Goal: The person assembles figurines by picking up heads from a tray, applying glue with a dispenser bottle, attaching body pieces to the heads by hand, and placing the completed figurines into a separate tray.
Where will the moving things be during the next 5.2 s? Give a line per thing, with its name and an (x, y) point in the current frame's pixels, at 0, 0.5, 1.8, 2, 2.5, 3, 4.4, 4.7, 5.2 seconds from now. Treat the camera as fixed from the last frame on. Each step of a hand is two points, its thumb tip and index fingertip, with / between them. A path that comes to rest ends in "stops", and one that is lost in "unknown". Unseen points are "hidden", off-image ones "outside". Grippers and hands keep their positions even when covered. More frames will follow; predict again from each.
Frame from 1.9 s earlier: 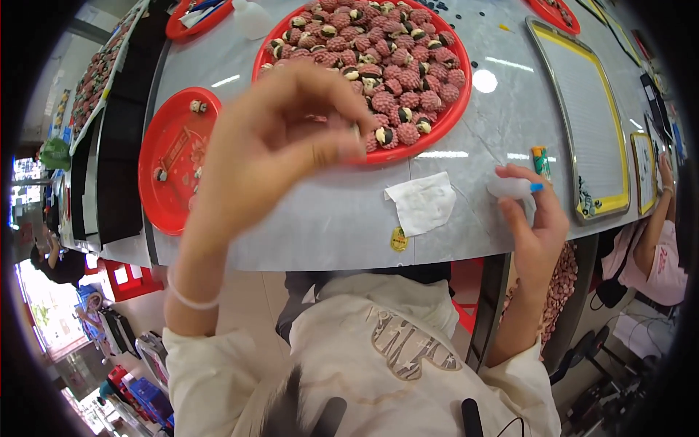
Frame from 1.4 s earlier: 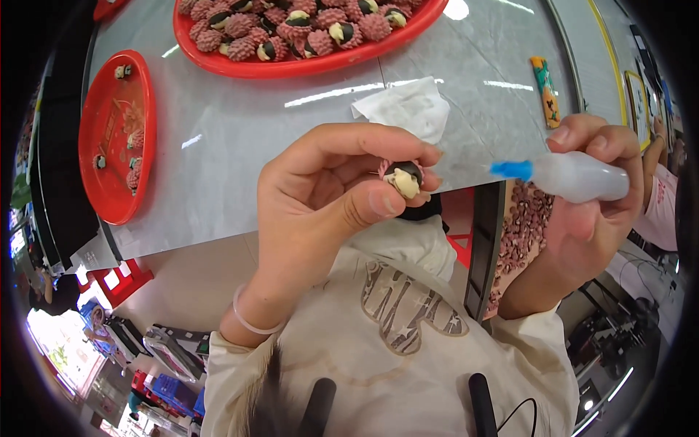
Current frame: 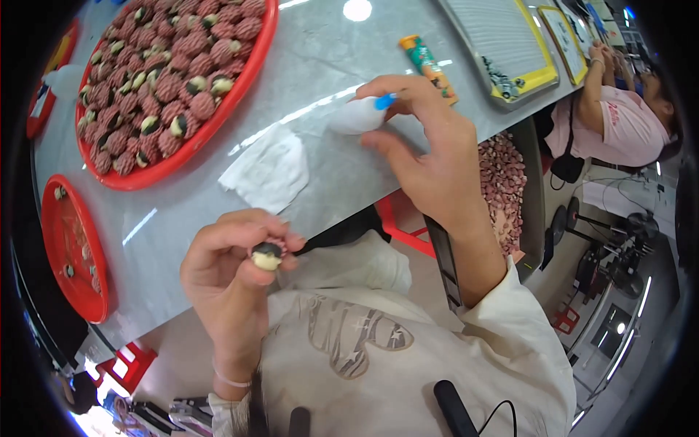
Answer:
glue bottle with blue needle tip: (358, 115) (365, 113) (365, 113) (365, 113) (365, 113) (365, 113) (392, 147) (388, 169) (371, 214)
pink-haired figurine head: (268, 255) (280, 252) (335, 235) (342, 240) (352, 243) (200, 221) (62, 268) stops
blue-grey figurine body: hidden hidden (383, 225) (366, 241) (365, 241) (214, 223) (68, 270) stops
pink-haired figurine head: hidden hidden hidden hidden hidden hidden (204, 246) (230, 238) (265, 244)
left hand: (263, 270)/(256, 232) (285, 263)/(276, 230) (298, 282)/(284, 216) (305, 286)/(284, 229) (314, 288)/(293, 245) (125, 290)/(124, 233) (198, 257)/(196, 211) (247, 259)/(223, 213) (271, 265)/(255, 206)
right hand: (386, 127)/(389, 91) (508, 83)/(501, 66) (360, 262)/(360, 214) (347, 277)/(352, 235) (336, 249)/(342, 237) (332, 307)/(324, 255) (408, 157)/(400, 99) (436, 221)/(436, 99) (436, 247)/(422, 119)

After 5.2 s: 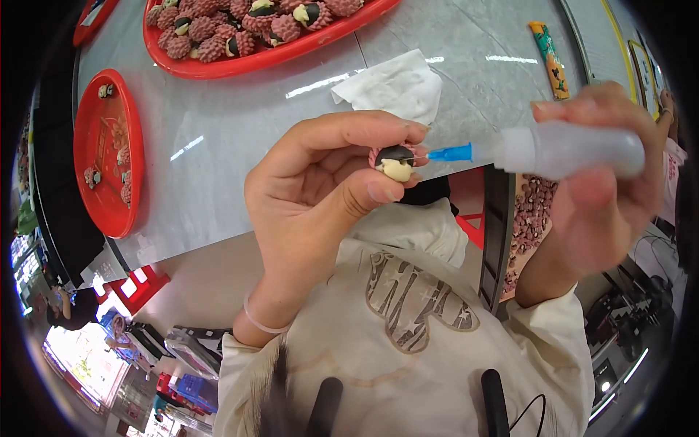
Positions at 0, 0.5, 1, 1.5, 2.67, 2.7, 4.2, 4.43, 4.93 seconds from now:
glue bottle with blue needle tip: (566, 151) (556, 191) (504, 58) (485, 55) stops
pink-haired figurine head: (394, 163) (388, 156) (399, 168) (401, 163) (436, 183) (436, 184) (104, 135) hidden hidden
blue-grey figurine body: hidden hidden hidden hidden (513, 171) (509, 175) (108, 143) hidden hidden
left hand: (408, 187)/(381, 120) (406, 191)/(378, 122) (400, 185)/(388, 138) (404, 178)/(383, 135) (445, 205)/(417, 139) (443, 203)/(414, 138) (135, 150)/(135, 113) (105, 160)/(94, 134) (102, 43)/(108, 29)
right hand: (604, 201)/(575, 91) (565, 278)/(598, 137) (490, 80)/(520, 46) (595, 135)/(602, 133) (546, 204)/(535, 153) (539, 200)/(529, 149) (491, 215)/(488, 144) (490, 176)/(478, 131) (541, 144)/(527, 121)

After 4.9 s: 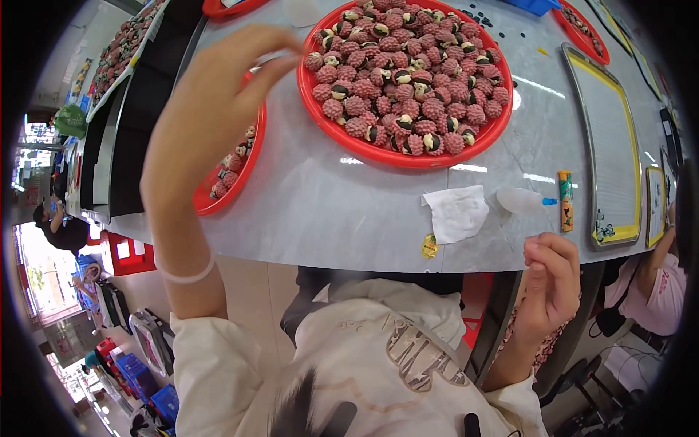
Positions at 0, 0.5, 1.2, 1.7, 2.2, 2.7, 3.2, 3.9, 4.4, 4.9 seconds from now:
glue bottle with blue needle tip: (521, 200) (521, 200) (535, 223) (548, 255) (535, 272) (560, 258) (528, 201) stops
pink-haired figurine head: hidden hidden (416, 190) (442, 240) (440, 250) (438, 249) (400, 254) (424, 261) (456, 274) (468, 276)
blue-grey figurine body: hidden hidden hidden hidden hidden hidden hidden (607, 236) (568, 271) (510, 292)
left hand: (291, 64)/(293, 51) (387, 76)/(380, 53) (427, 203)/(429, 163) (455, 251)/(453, 215) (457, 259)/(451, 225) (455, 257)/(450, 223) (445, 261)/(435, 233) (461, 266)/(454, 240) (479, 278)/(472, 242) (477, 279)/(474, 245)
right hand: (536, 261)/(533, 246) (559, 252)/(556, 242) (540, 236)/(534, 199) (561, 292)/(568, 232) (546, 310)/(569, 246) (575, 297)/(590, 241) (587, 209)/(593, 192) (617, 240)/(613, 219) (582, 258)/(564, 245) (511, 293)/(525, 262)

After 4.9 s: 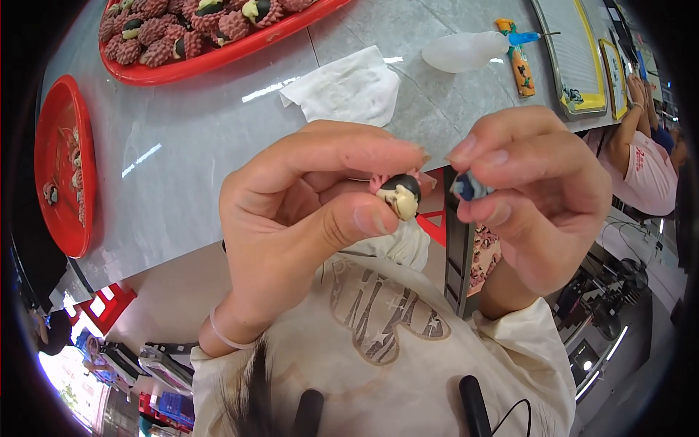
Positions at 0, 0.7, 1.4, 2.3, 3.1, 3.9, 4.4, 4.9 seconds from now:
glue bottle with blue needle tip: (466, 50) (466, 50) (466, 50) (466, 50) (552, 145) (557, 220) (502, 69) (480, 66)
pink-haired figurine head: (399, 194) (400, 199) hidden (49, 147) stops
blue-grey figurine body: (470, 187) (431, 203) hidden (51, 137) stops
pink-haired figurine head: hidden hidden hidden hidden (330, 150) (363, 175) stops
left hand: (403, 221)/(384, 146) (395, 242)/(378, 157) (66, 193)/(61, 165) (119, 19)/outside (345, 179)/(324, 108) (376, 203)/(352, 130) (353, 187)/(347, 128) (365, 186)/(339, 137)
right hand: (483, 220)/(497, 159) (412, 212)/(454, 188) (469, 193)/(460, 109) (528, 107)/(527, 90) (568, 198)/(546, 82) (547, 291)/(583, 144) (495, 87)/(533, 62) (586, 112)/(586, 95)

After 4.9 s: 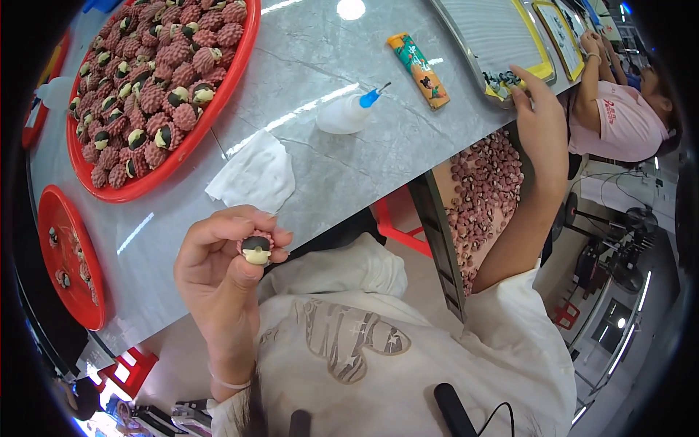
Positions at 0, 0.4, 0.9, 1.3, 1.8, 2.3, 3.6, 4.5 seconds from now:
pink-haired figurine head: (257, 249) (262, 239) (270, 240) (308, 239) (330, 235) (333, 239) (329, 230) (365, 197)
blue-grey figurine body: hidden (494, 84) (508, 88) (440, 159) (355, 230) (346, 236) (344, 228) (367, 231)
left hand: (253, 262)/(242, 223) (263, 255)/(252, 221) (262, 260)/(251, 221) (266, 271)/(265, 211) (276, 281)/(265, 223) (295, 286)/(269, 242) (277, 275)/(267, 232) (289, 268)/(298, 245)
right hand: (525, 90)/(521, 71) (506, 82)/(502, 68) (517, 95)/(512, 74) (445, 190)/(439, 133) (336, 260)/(325, 237) (321, 241)/(317, 252) (296, 254)/(301, 243) (311, 296)/(296, 203)

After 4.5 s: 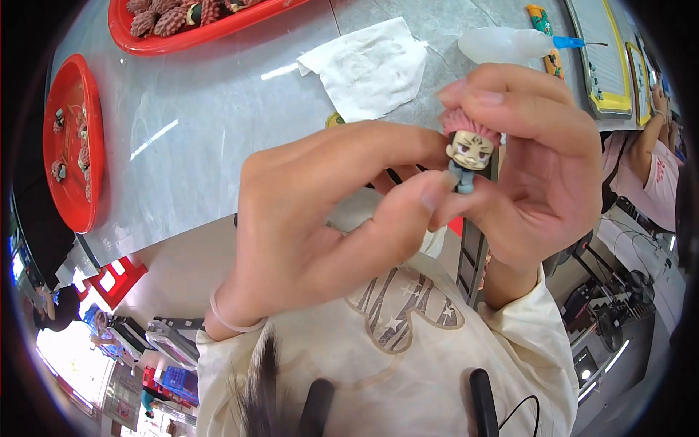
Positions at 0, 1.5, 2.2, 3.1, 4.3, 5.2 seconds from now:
glue bottle with blue needle tip: (508, 45) (508, 45) (508, 45) (593, 103) (628, 181) (500, 45)
pink-haired figurine head: (471, 140) (65, 141) (65, 141) (65, 141) (65, 141) hidden
blue-grey figurine body: (462, 177) (69, 128) (69, 128) (69, 128) (69, 128) hidden
pink-haired figurine head: hidden hidden hidden (342, 129) (392, 133) (398, 142)
left hand: (429, 180)/(424, 159) (45, 179)/(33, 161) outside (352, 168)/(335, 92) (418, 175)/(377, 84) (403, 158)/(378, 108)
right hand: (433, 228)/(491, 97) (440, 217)/(507, 121) (545, 121)/(561, 93) (593, 132)/(577, 78) (606, 255)/(627, 135) (598, 94)/(598, 80)

